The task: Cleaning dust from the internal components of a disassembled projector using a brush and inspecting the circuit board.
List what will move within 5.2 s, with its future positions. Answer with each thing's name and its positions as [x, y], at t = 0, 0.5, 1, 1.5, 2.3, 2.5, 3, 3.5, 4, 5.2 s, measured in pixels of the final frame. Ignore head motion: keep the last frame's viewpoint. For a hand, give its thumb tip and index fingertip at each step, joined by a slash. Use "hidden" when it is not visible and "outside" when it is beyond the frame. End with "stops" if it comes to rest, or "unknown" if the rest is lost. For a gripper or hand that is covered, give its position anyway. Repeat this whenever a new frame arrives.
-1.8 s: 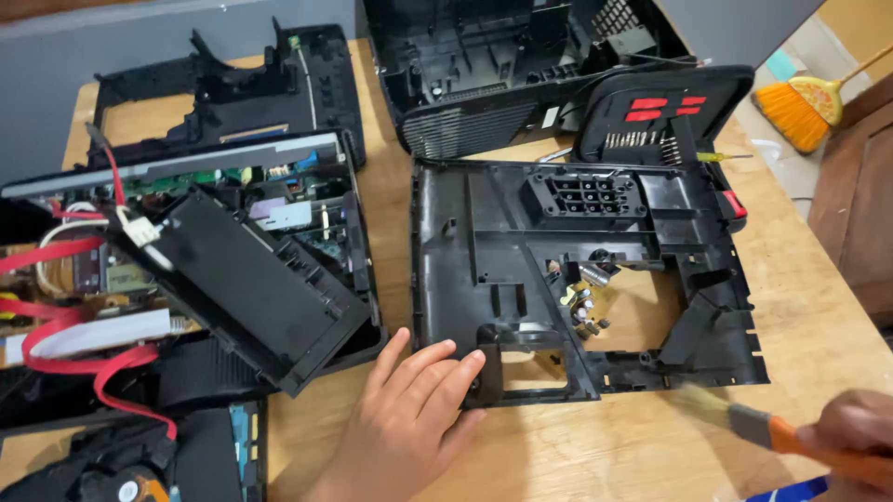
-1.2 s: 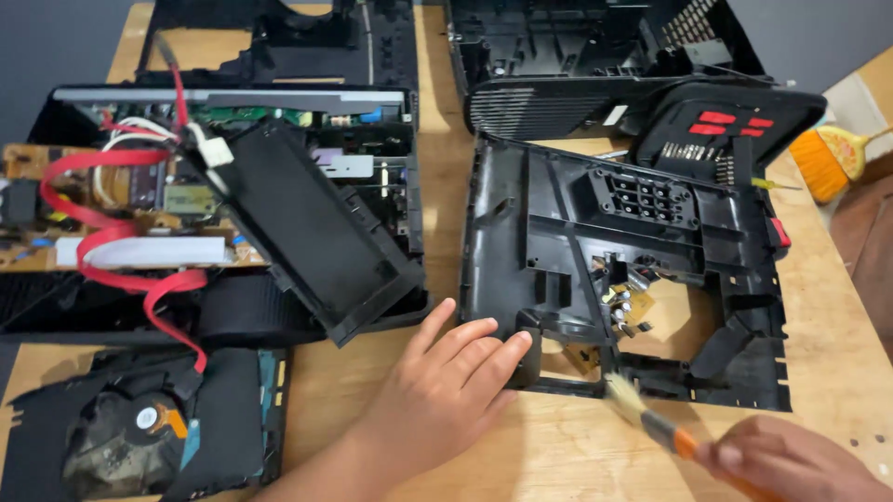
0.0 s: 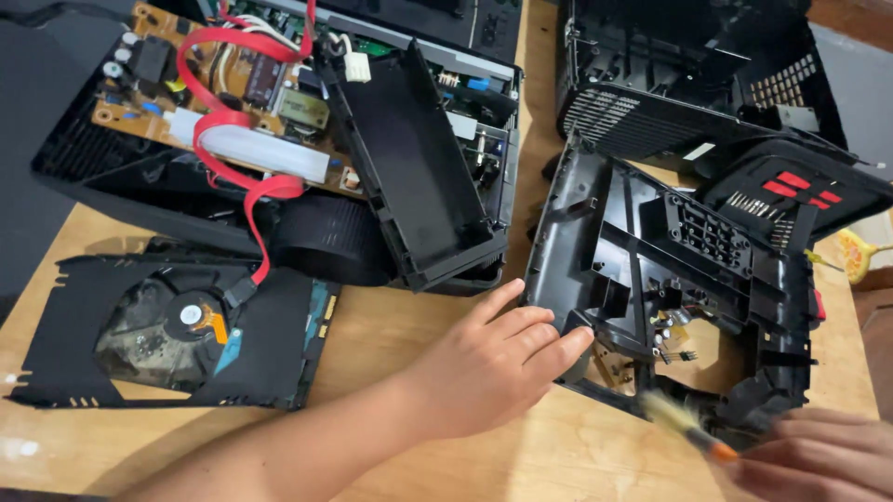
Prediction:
orange-handled paintbrush: [723, 450] [675, 425] [734, 440] [765, 344] [749, 167] [710, 171] [711, 169] [741, 184] [732, 190] [721, 185]
black projector cover with button grid and cutouts: [670, 286] [679, 279] [678, 281] [689, 289] [715, 297] [723, 299] [702, 294] [703, 287] [710, 285] [712, 283]
left hand: [555, 365]/[582, 335] [556, 360]/[589, 333] [556, 364]/[588, 331] [554, 368]/[588, 331] [569, 382]/[585, 334] [585, 387]/[583, 331] [566, 351]/[574, 336] [573, 359]/[582, 331] [582, 366]/[585, 335] [589, 379]/[586, 330]
right hand: [741, 498]/[727, 464] [742, 492]/[695, 445] [815, 496]/[759, 445] [853, 384]/[811, 347] [769, 159]/[750, 159] [724, 166]/[705, 168] [713, 177]/[707, 170] [716, 201]/[714, 195] [717, 216]/[707, 202] [705, 215]/[694, 203]

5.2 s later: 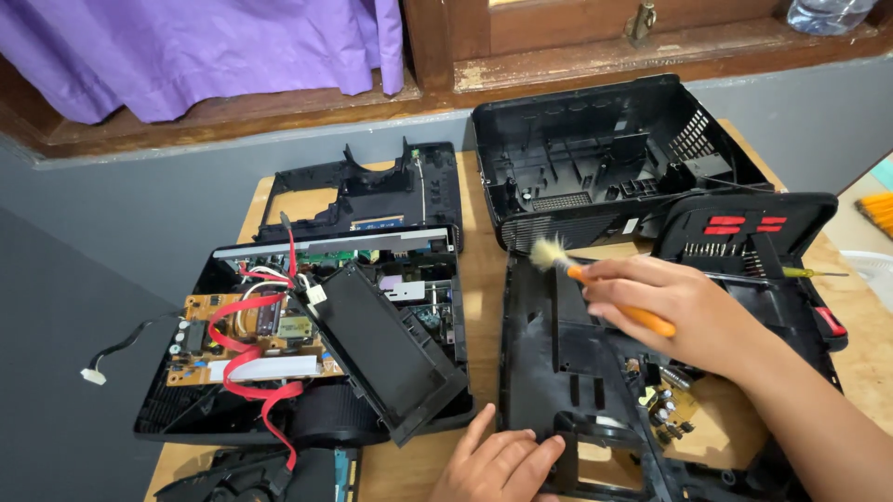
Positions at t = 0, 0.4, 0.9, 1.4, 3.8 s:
orange-handled paintbrush: [600, 286] [603, 271] [600, 288] [608, 264] [733, 269]
black projector cover with button grid and cutouts: [656, 360] [656, 360] [657, 361] [656, 358] [697, 394]
left hand: [565, 492]/[562, 437] [565, 495]/[562, 440] [561, 495]/[556, 439] [562, 490]/[559, 430] outside/[500, 496]
right hand: [598, 314]/[588, 306] [596, 301]/[588, 287] [599, 314]/[588, 303] [603, 298]/[591, 286] [730, 239]/[720, 261]

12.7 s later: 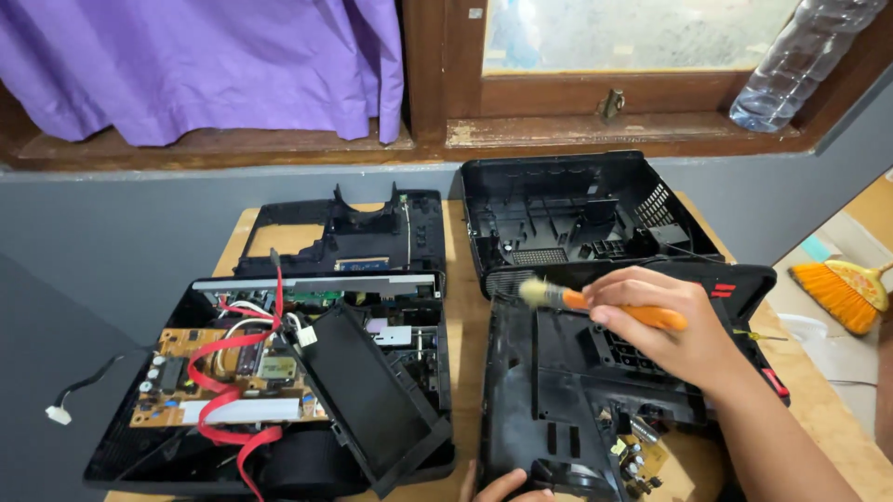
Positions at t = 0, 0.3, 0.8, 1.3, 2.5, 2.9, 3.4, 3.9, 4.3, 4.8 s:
orange-handled paintbrush: [600, 304] [608, 312] [655, 343] [637, 342] [681, 295] [703, 285] [690, 330] [693, 273] [654, 303] [677, 271]
black projector cover with button grid and cutouts: [628, 397] [624, 408] [617, 420] [617, 420] [611, 416] [611, 412] [617, 416] [627, 414] [633, 415] [638, 414]
left hand: outside/[558, 495] outside outside outside outside outside outside outside outside outside
right hand: [595, 313]/[594, 319] [600, 313]/[603, 319] [619, 315]/[676, 342] [600, 345]/[649, 359] [657, 291]/[689, 316] [674, 284]/[714, 307] [657, 314]/[679, 340] [673, 250]/[685, 269] [642, 266]/[638, 294] [637, 260]/[646, 277]

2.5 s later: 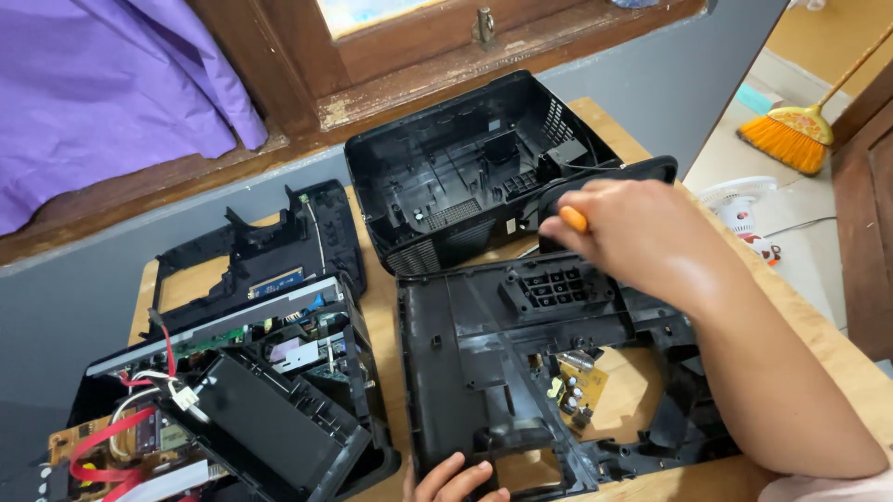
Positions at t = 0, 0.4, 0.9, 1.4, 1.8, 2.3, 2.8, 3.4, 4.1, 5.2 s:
orange-handled paintbrush: [572, 220] [591, 203] [582, 257] [573, 195] [544, 239] [558, 198] [533, 240] [540, 240] [556, 226] [637, 234]
black projector cover with button grid and cutouts: [558, 351] [558, 348] [564, 349] [567, 348] [570, 349] [571, 348] [574, 348] [573, 348] [573, 347] [586, 354]
left hand: [502, 492]/[508, 491] [498, 487]/[507, 485] [503, 485]/[507, 490] [506, 493]/[515, 486] [499, 490]/[513, 483] [505, 498]/[515, 486] outside/[518, 487] outside/[516, 488] [510, 498]/[516, 491] [515, 496]/[511, 482]
right hand: [546, 225]/[586, 239] [562, 211]/[608, 222] [546, 252]/[576, 269] [545, 178]/[567, 192] [519, 205]/[529, 233] [514, 200]/[532, 213] [507, 207]/[520, 241] [515, 206]/[528, 238] [525, 198]/[553, 222] [558, 250]/[545, 243]

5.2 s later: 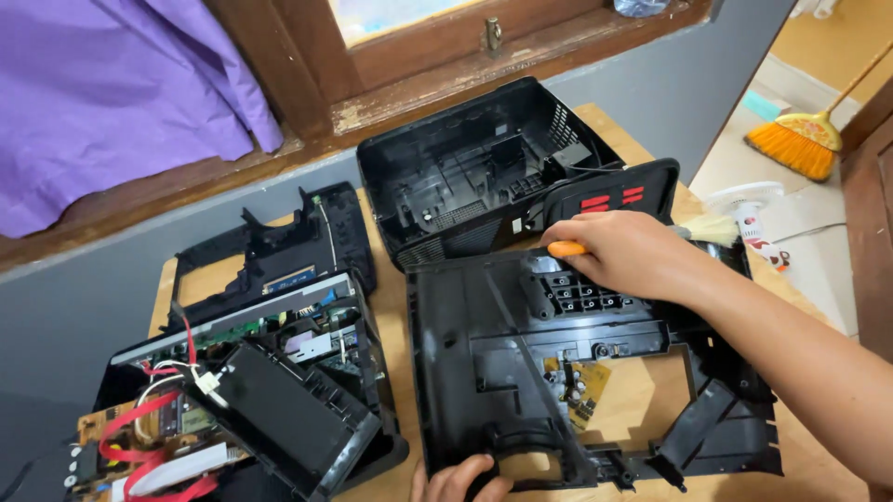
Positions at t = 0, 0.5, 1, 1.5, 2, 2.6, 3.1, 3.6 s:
orange-handled paintbrush: [635, 240] [662, 238] [618, 230] [570, 236] [549, 248] [568, 248] [608, 255] [662, 225]
black projector cover with button grid and cutouts: [586, 356] [578, 361] [574, 340] [563, 338] [572, 342] stops
left hand: [517, 494]/[513, 481] [510, 478]/[509, 482] [506, 488]/[513, 487] [501, 482]/[510, 478] [509, 482]/[510, 478] [500, 485]/[512, 477] [493, 482]/[509, 477] [493, 490]/[509, 480]
right hand: [559, 255]/[547, 248] [572, 263]/[548, 251] [541, 256]/[521, 247] [513, 259]/[503, 255] [528, 214]/[544, 228] [544, 223]/[565, 233] [595, 225]/[600, 236] [634, 229]/[637, 214]

